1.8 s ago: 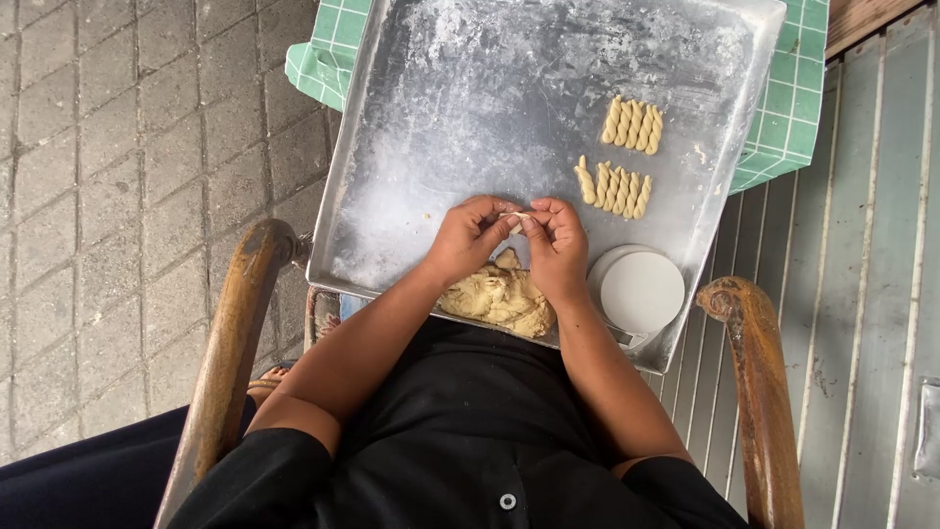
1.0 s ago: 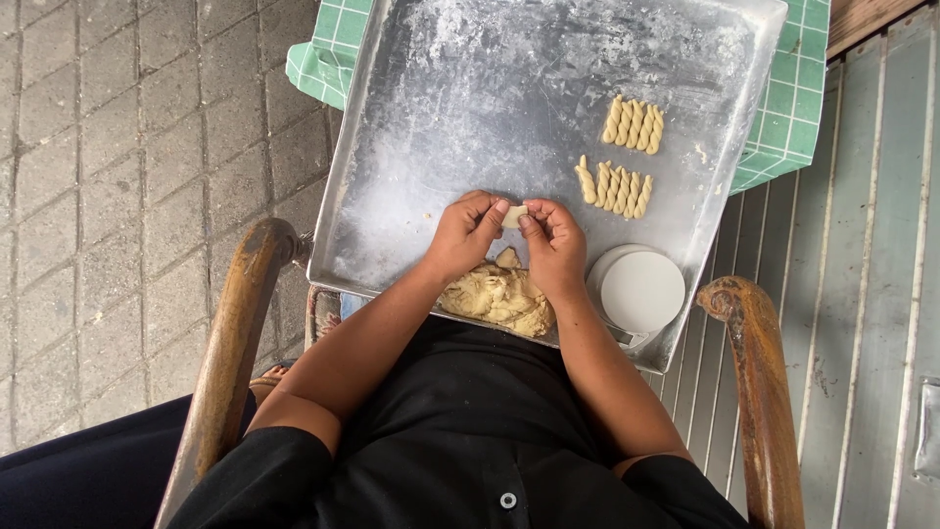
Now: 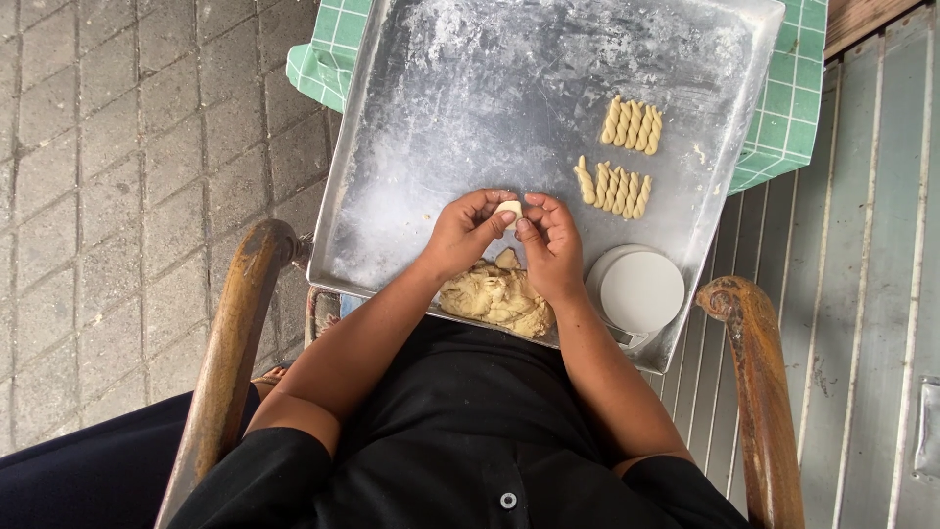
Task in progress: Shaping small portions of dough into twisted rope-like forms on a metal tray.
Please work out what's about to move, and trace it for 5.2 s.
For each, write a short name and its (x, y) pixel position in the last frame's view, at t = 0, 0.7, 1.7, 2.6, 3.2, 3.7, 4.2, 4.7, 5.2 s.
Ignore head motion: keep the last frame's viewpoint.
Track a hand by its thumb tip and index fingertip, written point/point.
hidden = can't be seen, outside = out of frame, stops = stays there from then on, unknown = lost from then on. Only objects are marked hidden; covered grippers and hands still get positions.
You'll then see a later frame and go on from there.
small piece of dough: (510, 210) (519, 214) (527, 220) (525, 212) (515, 222) (513, 219) (505, 214) (495, 205) (517, 214)
left hand: (515, 215)/(515, 198) (514, 215)/(514, 196) (514, 213)/(519, 209) (523, 218)/(520, 203) (513, 210)/(516, 200) (509, 209)/(512, 193) (514, 218)/(514, 196) (498, 199)/(496, 185) (511, 213)/(513, 195)
right hand: (521, 219)/(529, 196) (540, 208)/(524, 209) (538, 209)/(530, 214) (540, 210)/(542, 193) (524, 214)/(527, 208) (524, 215)/(525, 206) (520, 219)/(523, 214) (528, 222)/(530, 224) (519, 222)/(527, 213)

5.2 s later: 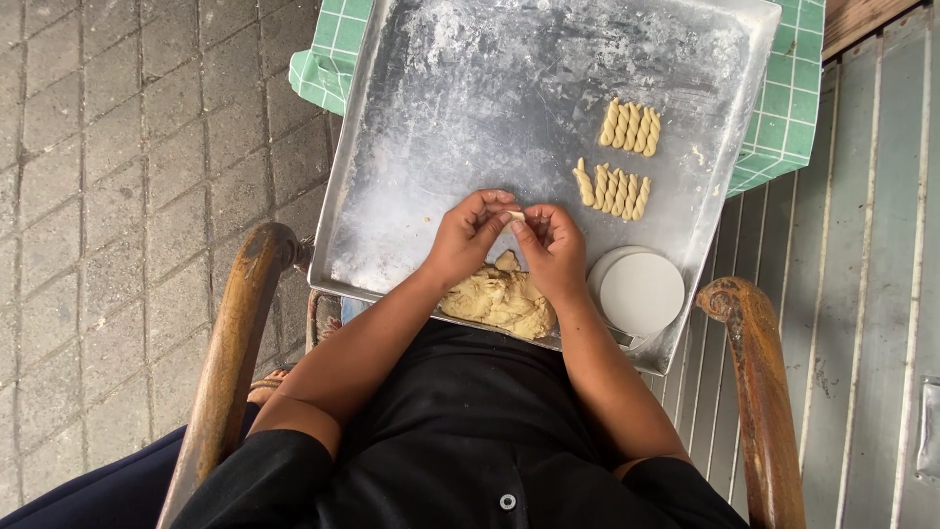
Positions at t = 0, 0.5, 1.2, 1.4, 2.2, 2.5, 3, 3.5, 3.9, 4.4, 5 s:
left hand: (509, 215)/(512, 197) (516, 218)/(514, 189) (509, 213)/(513, 204) (511, 220)/(514, 211) (508, 209)/(507, 200) (517, 216)/(516, 210) (516, 214)/(519, 204) (512, 215)/(513, 216) (510, 216)/(509, 230) stops

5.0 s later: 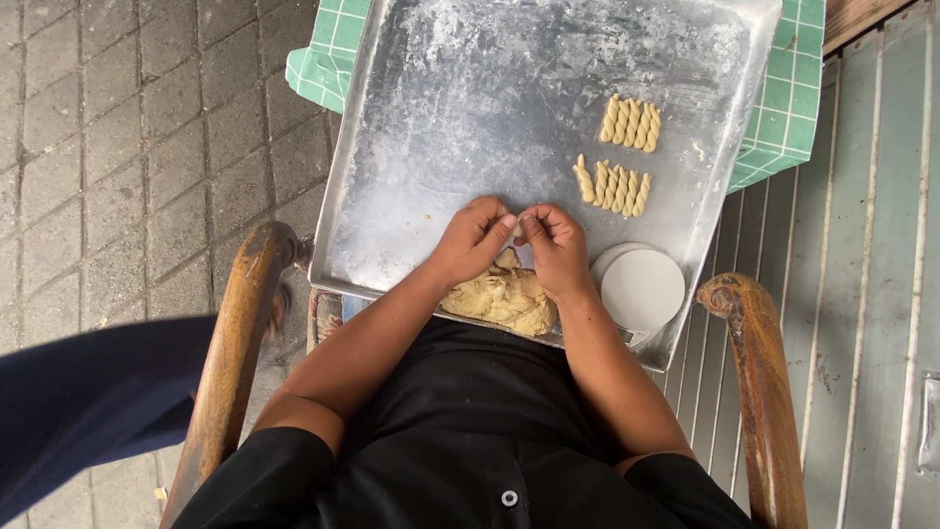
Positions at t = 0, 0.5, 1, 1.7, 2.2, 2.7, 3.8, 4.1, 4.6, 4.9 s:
left hand: (513, 216)/(505, 227) (522, 219)/(519, 214) (516, 219)/(514, 214) (517, 224)/(511, 212) (520, 224)/(517, 209) (511, 215)/(510, 209) (516, 224)/(514, 206) stops
right hand: (526, 215)/(521, 215) (528, 213)/(522, 214) (530, 212)/(525, 214) (529, 213)/(522, 214) (529, 213)/(522, 213) (537, 207)/(526, 200) (527, 214)/(522, 213) (521, 219)/(533, 198) (522, 221)/(538, 195) (524, 217)/(540, 195)

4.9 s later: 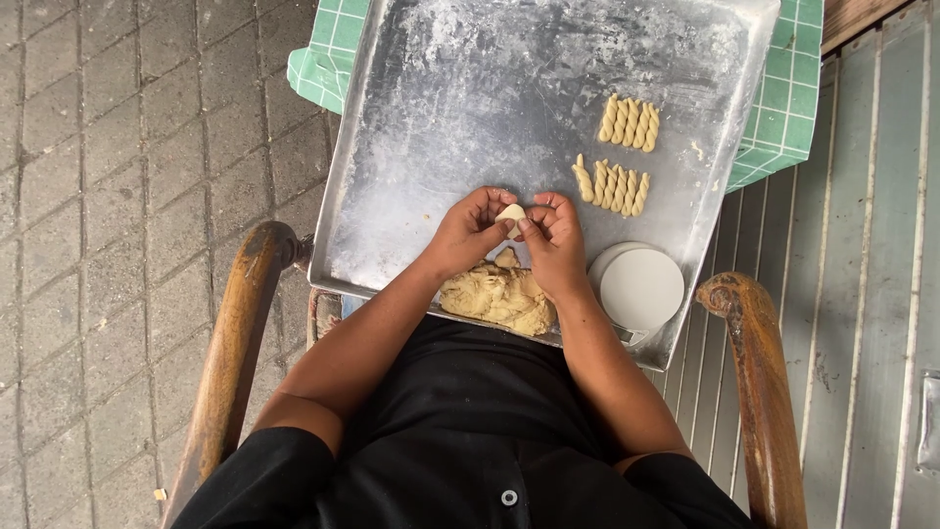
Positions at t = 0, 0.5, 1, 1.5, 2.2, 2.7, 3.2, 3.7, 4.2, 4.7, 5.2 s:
left hand: (513, 225)/(514, 202) (513, 217)/(515, 190) (513, 218)/(513, 192) (517, 220)/(514, 188) (514, 214)/(511, 189) (515, 211)/(514, 204) (513, 214)/(509, 203) (502, 204)/(502, 199) (497, 194)/(503, 190) (506, 211)/(507, 189) (504, 210)/(508, 193)
right hand: (523, 218)/(539, 196) (521, 223)/(540, 190) (517, 226)/(532, 195) (523, 215)/(526, 208) (528, 212)/(527, 199) (527, 211)/(520, 206) (519, 215)/(526, 193) (485, 269)/(488, 278) (522, 342)/(483, 274) (487, 262)/(501, 190) (569, 206)/(638, 170)

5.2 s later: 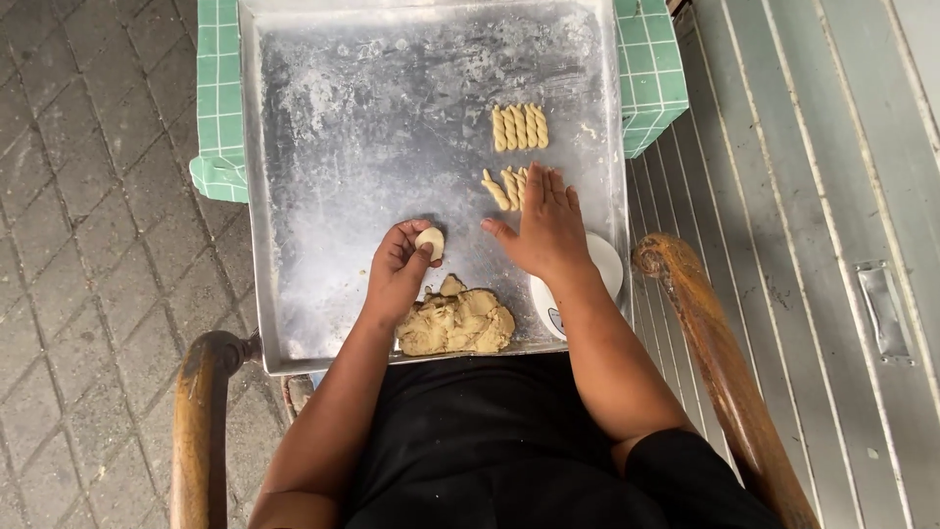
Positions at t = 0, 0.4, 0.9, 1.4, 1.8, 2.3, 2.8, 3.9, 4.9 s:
left hand: (426, 244)/(426, 227) (428, 246)/(426, 227) (432, 245)/(431, 224) (430, 243)/(426, 231) (435, 244)/(432, 228) (432, 243)/(433, 241) (423, 240)/(421, 232) (427, 246)/(426, 241) (434, 254)/(435, 249)
right hand: (481, 223)/(534, 168) (483, 221)/(534, 162) (454, 168)/(503, 114) (434, 244)/(437, 236) (436, 242)/(439, 232) (439, 237)/(439, 236) (437, 241)/(439, 236) (437, 244)/(431, 241) (439, 246)/(442, 240)

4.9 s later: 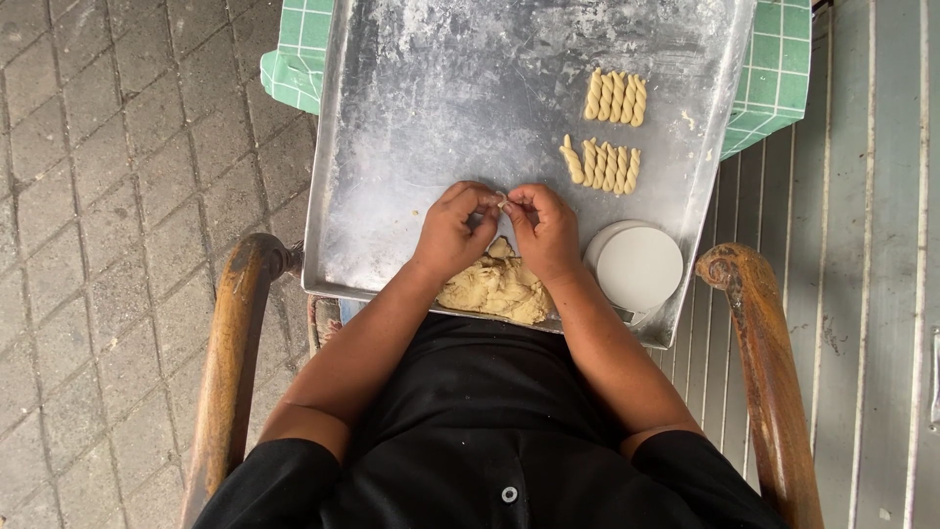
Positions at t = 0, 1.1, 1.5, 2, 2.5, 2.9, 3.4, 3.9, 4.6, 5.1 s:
left hand: (497, 208)/(501, 203) (491, 196)/(487, 189) (492, 199)/(490, 190) (493, 197)/(489, 191) (493, 199)/(495, 192) (501, 204)/(500, 194) (500, 202)/(496, 186) (499, 205)/(497, 193) (493, 202)/(495, 194) (499, 202)/(498, 184)

